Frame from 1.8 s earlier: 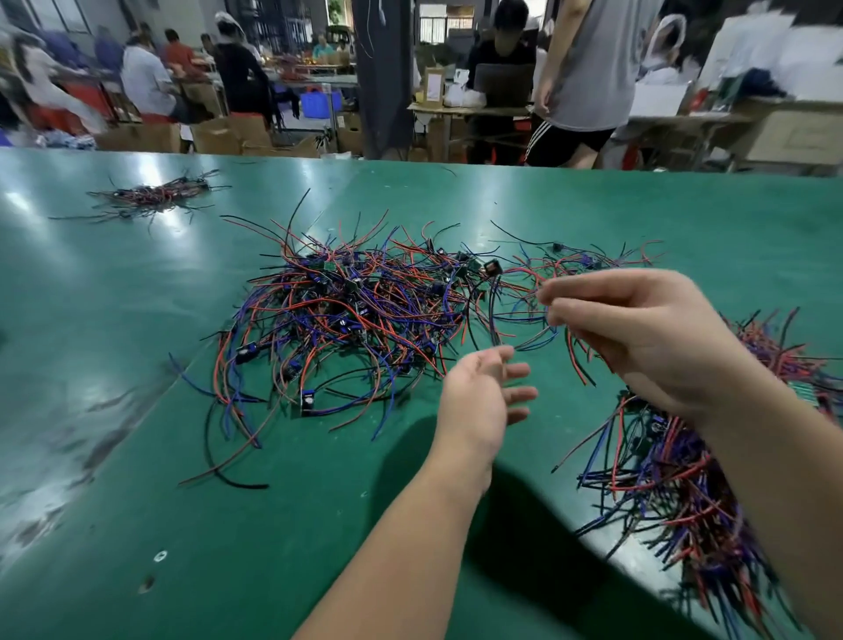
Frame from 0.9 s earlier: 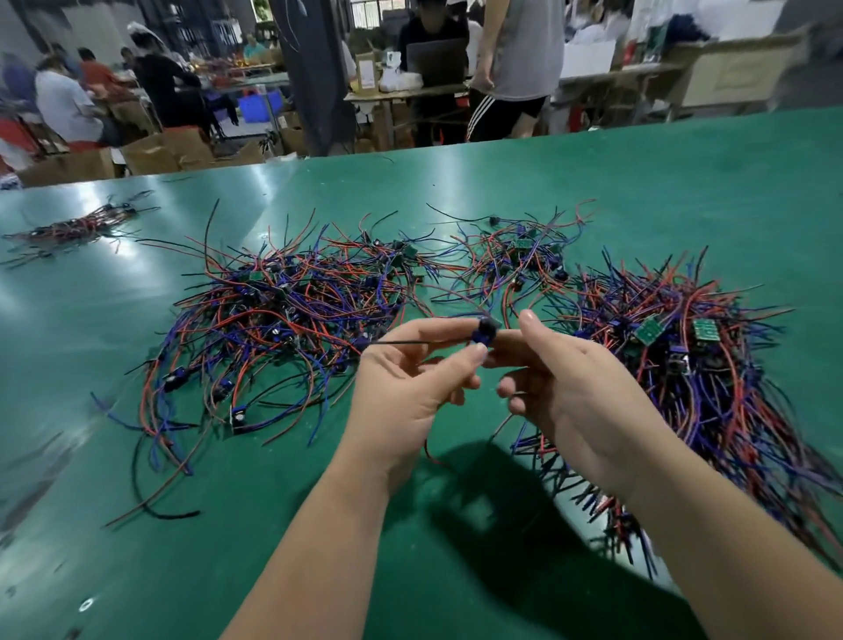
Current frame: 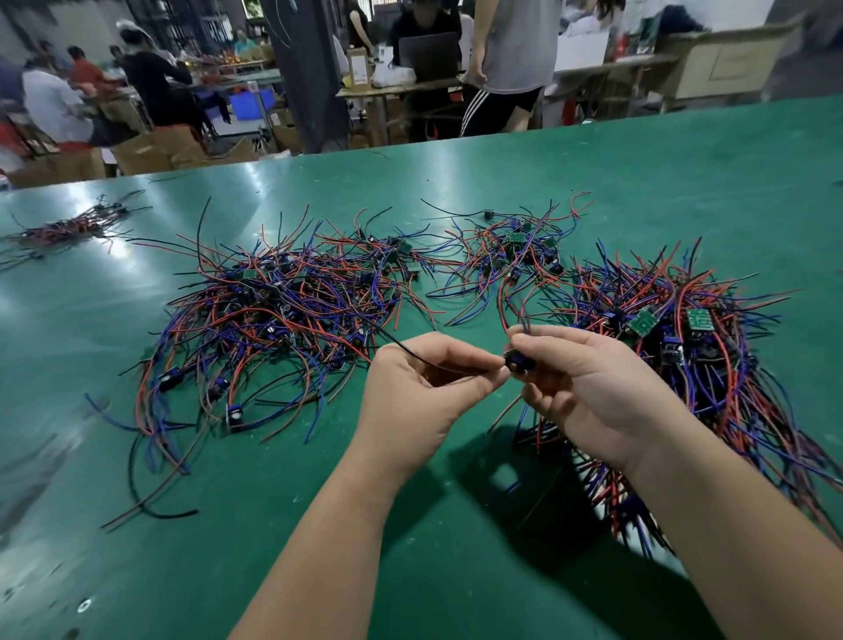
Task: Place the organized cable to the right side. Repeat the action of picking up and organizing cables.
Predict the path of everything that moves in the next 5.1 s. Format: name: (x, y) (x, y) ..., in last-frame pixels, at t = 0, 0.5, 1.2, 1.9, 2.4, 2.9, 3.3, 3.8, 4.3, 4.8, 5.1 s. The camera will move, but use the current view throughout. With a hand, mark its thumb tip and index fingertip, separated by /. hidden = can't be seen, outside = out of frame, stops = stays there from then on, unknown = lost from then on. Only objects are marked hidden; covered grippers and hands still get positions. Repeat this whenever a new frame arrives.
multicolored cable with small switch board: (518, 360) (535, 333) (520, 383) (436, 331) (503, 331) (514, 423) (490, 418) (553, 280) hidden hidden hidden
multicolored cable with small switch board: hidden hidden hidden hidden hidden hidden hidden hidden hidden (352, 329) (370, 320)
left hand: (505, 377)/(503, 367) (506, 377)/(500, 369) (526, 388)/(537, 397) (425, 326)/(435, 308) (485, 338)/(505, 297) (526, 421)/(522, 418) (511, 407)/(497, 415) (411, 321)/(431, 348) (381, 367)/(371, 360) (357, 328)/(329, 318) (373, 328)/(386, 311)
right hand: (509, 345)/(509, 338) (554, 298)/(548, 316) (513, 330)/(511, 353) (506, 365)/(492, 341) (521, 319)/(508, 323) (531, 319)/(533, 331) (618, 275)/(636, 250) (541, 289)/(548, 263) (531, 284)/(520, 261) (456, 393)/(439, 389) (459, 363)/(437, 335)

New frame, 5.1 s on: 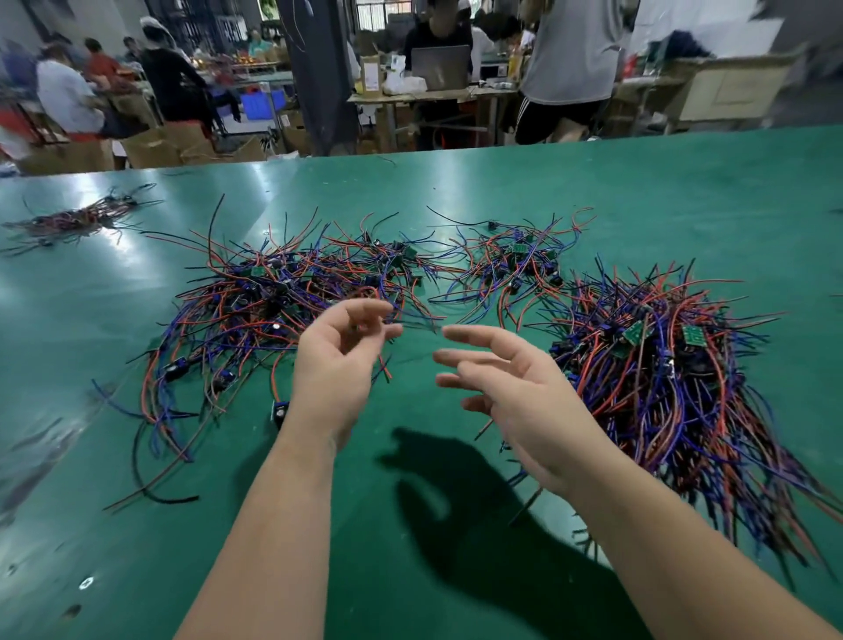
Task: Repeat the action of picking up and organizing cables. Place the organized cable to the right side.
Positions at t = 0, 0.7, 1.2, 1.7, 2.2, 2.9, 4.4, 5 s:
multicolored cable with small switch board: (375, 321) (407, 309) (412, 311) (422, 312) (506, 388) (485, 362) (505, 527) (526, 325)
left hand: (377, 329)/(392, 313) (381, 297)/(409, 314) (407, 312)/(433, 310) (414, 308)/(453, 316) (498, 370)/(516, 398) (484, 357)/(517, 354) (518, 519)/(537, 496) (439, 335)/(440, 331)
right hand: (459, 367)/(440, 338) (421, 426)/(399, 411) (482, 340)/(456, 354) (442, 405)/(449, 320) (501, 327)/(502, 338) (594, 293)/(581, 279) (626, 270)/(622, 273) (507, 336)/(510, 297)

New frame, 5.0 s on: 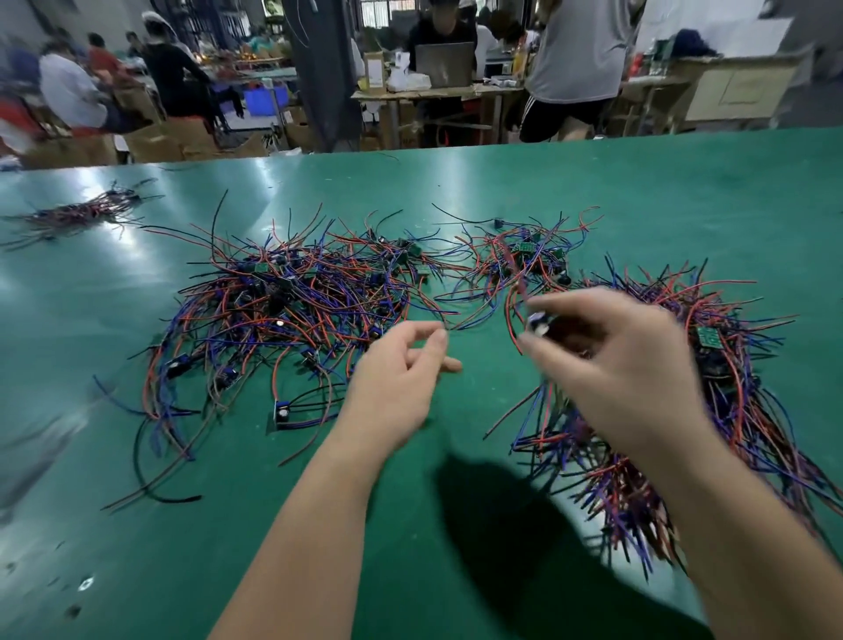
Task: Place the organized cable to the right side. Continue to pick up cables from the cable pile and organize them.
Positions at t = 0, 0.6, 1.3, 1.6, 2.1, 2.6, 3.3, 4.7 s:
multicolored cable with small switch board: (540, 325) (542, 383) stops
multicolored cable with small switch board: hidden hidden (563, 288) (578, 312) (527, 378) (524, 383) (528, 444) (487, 405)
left hand: (448, 334)/(448, 330) (412, 336)/(395, 284) (480, 353)/(470, 296) (492, 369)/(503, 335) (528, 378)/(520, 356) (527, 372)/(547, 380) (543, 431)/(564, 427) (504, 387)/(501, 392)
right hand: (519, 336)/(523, 296) (494, 352)/(480, 333) (528, 313)/(477, 349) (585, 294)/(576, 285) (519, 353)/(500, 340) (510, 346)/(489, 350) (629, 284)/(626, 265) (684, 274)/(707, 258)

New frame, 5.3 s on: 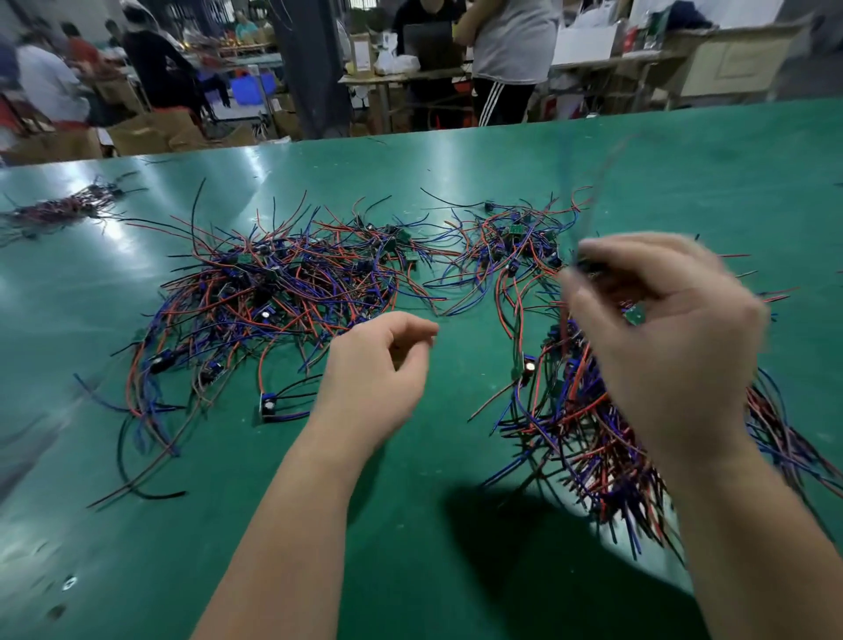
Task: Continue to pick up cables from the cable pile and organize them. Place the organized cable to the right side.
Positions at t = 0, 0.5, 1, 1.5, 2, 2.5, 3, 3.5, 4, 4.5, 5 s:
multicolored cable with small switch board: (589, 267) (640, 306) hidden hidden hidden hidden hidden hidden hidden hidden hidden
multicolored cable with small switch board: (267, 405) (271, 404) (428, 418) (496, 359) (510, 361) (476, 375) (490, 401) (434, 311) (546, 352) (557, 472) (486, 342)
left hand: (421, 344)/(438, 326) (330, 386)/(354, 352) (455, 328)/(424, 284) (481, 317)/(476, 365) (506, 345)/(532, 344) (495, 381)/(489, 321) (529, 407)/(540, 391) (458, 320)/(436, 313) (515, 379)/(537, 355) (551, 492)/(559, 475) (524, 370)/(510, 314)
right hand: (575, 265)/(583, 243) (598, 300)/(617, 264) (432, 392)/(436, 349) (542, 285)/(529, 274) (549, 288)/(532, 271) (478, 350)/(480, 347) (612, 243)/(612, 268) (514, 349)/(512, 331) (541, 316)/(536, 341) (782, 219)/(737, 222) (496, 342)/(493, 328)

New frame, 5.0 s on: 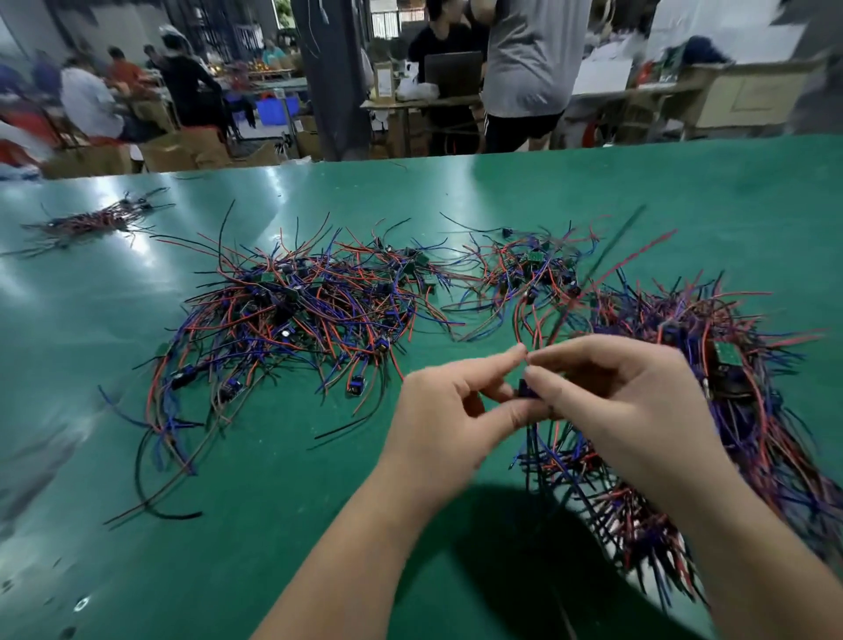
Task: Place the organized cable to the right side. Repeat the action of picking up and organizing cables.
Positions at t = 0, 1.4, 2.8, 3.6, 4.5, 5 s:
multicolored cable with small switch board: hidden (543, 283) (550, 457) (453, 349) (507, 456) (503, 363)
left hand: (550, 406)/(536, 348) (490, 364)/(500, 355) (536, 484)/(545, 466) (498, 345)/(482, 362) (535, 439)/(533, 439) (473, 334)/(519, 351)
right hand: (522, 376)/(520, 363) (585, 285)/(546, 286) (589, 301)/(566, 305) (496, 359)/(479, 330) (664, 263)/(656, 247) (497, 375)/(489, 347)

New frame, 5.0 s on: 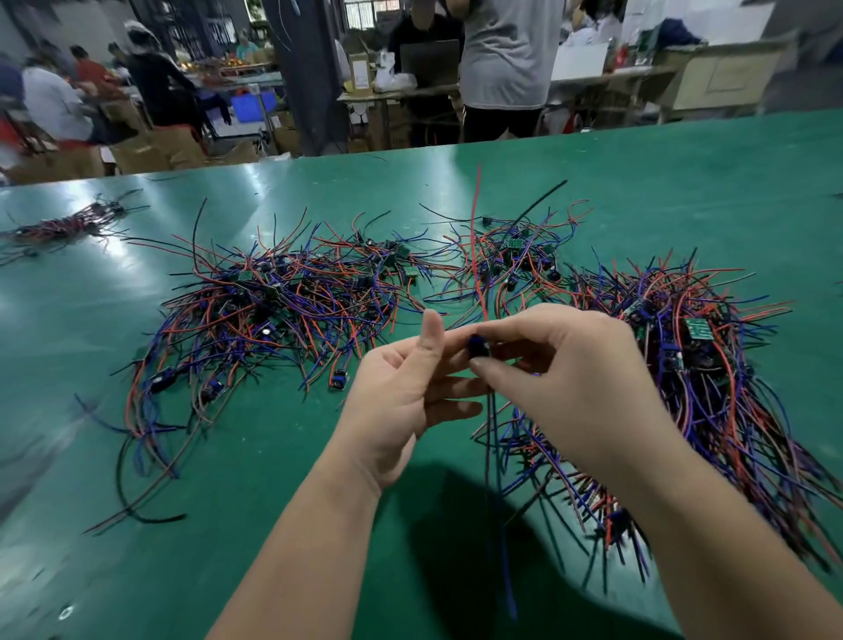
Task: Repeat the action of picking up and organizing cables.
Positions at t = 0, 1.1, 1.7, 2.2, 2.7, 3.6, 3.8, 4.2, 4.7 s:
multicolored cable with small switch board: (477, 347) (668, 334) stops
multicolored cable with small switch board: hidden hidden (276, 297) (453, 332) (436, 311) (478, 376) (474, 378) (480, 413) (403, 333)
left hand: (446, 320)/(493, 336) (368, 365)/(364, 352) (280, 305)/(272, 286) (452, 355)/(477, 345) (415, 310)/(467, 348) (487, 400)/(480, 410) (487, 404)/(480, 411) (494, 428)/(526, 396) (428, 334)/(421, 331)
right hand: (473, 360)/(463, 333) (439, 392)/(433, 362) (462, 380)/(442, 355) (497, 328)/(480, 310) (445, 401)/(425, 412) (481, 352)/(465, 362) (524, 309)/(514, 322) (647, 238)/(621, 228) (428, 377)/(429, 325)

